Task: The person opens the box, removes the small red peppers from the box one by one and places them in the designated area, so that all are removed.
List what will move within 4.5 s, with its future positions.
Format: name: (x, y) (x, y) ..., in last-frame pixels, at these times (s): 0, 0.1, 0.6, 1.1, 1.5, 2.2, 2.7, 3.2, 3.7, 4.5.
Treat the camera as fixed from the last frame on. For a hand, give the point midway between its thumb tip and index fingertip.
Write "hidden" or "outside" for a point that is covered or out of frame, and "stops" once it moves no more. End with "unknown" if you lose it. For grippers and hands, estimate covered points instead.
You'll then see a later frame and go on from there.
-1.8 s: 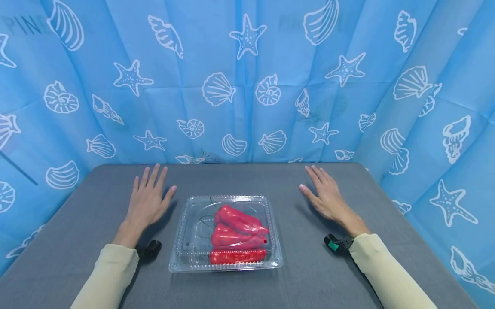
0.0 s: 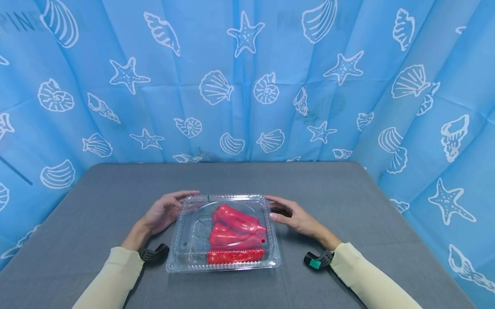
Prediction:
clear plastic clamshell box: (224, 233) (224, 233) (223, 232) (225, 230) (224, 231) (222, 229) (216, 223) (218, 221) stops
right hand: (273, 207) (273, 207) (272, 209) (272, 209) (272, 210) (274, 199) (259, 223) (254, 224) stops

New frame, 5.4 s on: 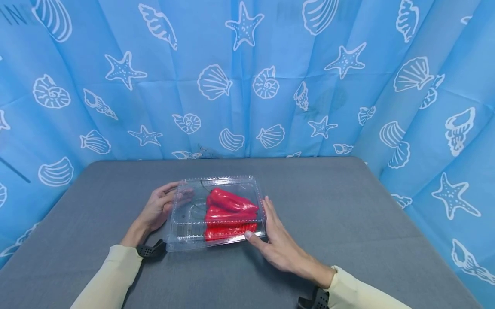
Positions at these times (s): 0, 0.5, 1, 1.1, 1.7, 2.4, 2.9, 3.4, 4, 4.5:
clear plastic clamshell box: (217, 213) (217, 213) (216, 212) (216, 212) (215, 213) (219, 214) (225, 218) (229, 212) (231, 205) (231, 203)
left hand: (189, 189) (189, 188) (189, 187) (189, 187) (189, 188) (194, 194) (198, 197) (200, 198) stops
right hand: (259, 215) (261, 214) (260, 214) (261, 214) (264, 214) (267, 205) (273, 195) (275, 185) stops

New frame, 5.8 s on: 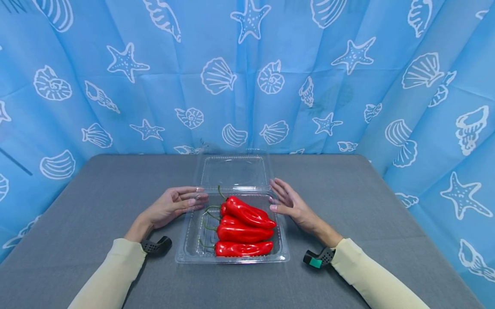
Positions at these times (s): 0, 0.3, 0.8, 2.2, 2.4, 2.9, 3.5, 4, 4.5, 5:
small red pepper: (248, 212) (248, 212) (248, 212) (248, 212) (248, 212) (251, 213) (250, 215) (250, 212) (253, 203) (266, 187)
right hand: (277, 192) (277, 192) (276, 193) (254, 213) (250, 218) (247, 223) (249, 224) (254, 220) (256, 215) (268, 196)

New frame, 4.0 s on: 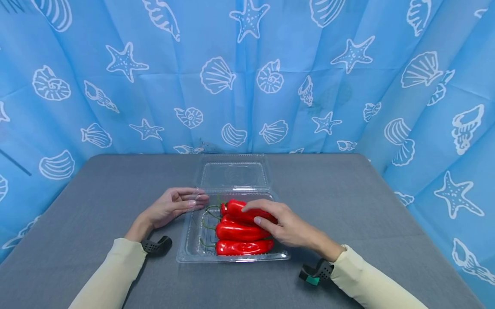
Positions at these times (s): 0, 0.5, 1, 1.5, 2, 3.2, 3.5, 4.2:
small red pepper: (250, 212) (253, 203) (265, 187) (283, 176) (292, 179) (289, 180) stops
right hand: (253, 219) (255, 214) (268, 195) (285, 178) (294, 177) (292, 183) stops

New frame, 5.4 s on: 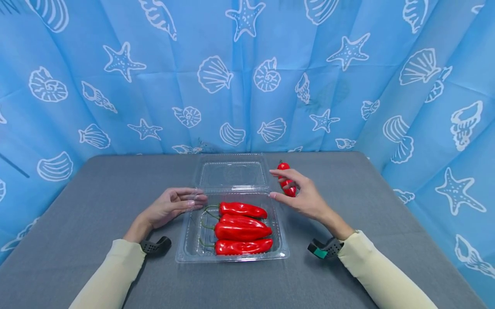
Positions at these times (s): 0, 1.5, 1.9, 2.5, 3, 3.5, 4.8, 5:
small red pepper: (241, 229) (241, 229) (240, 229) (241, 225) (242, 215) (254, 197) (286, 169) (292, 167)
right hand: (276, 184) (244, 234) (245, 235) (245, 230) (248, 220) (259, 199) (290, 169) (295, 166)

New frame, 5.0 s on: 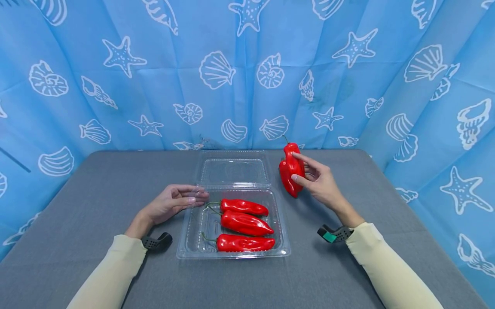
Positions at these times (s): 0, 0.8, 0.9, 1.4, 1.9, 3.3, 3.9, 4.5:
small red pepper: (295, 166) (305, 169) (305, 170) (303, 176) stops
right hand: (298, 166) (308, 167) (308, 169) (306, 173) (305, 174) (306, 173) (307, 171) (308, 164)

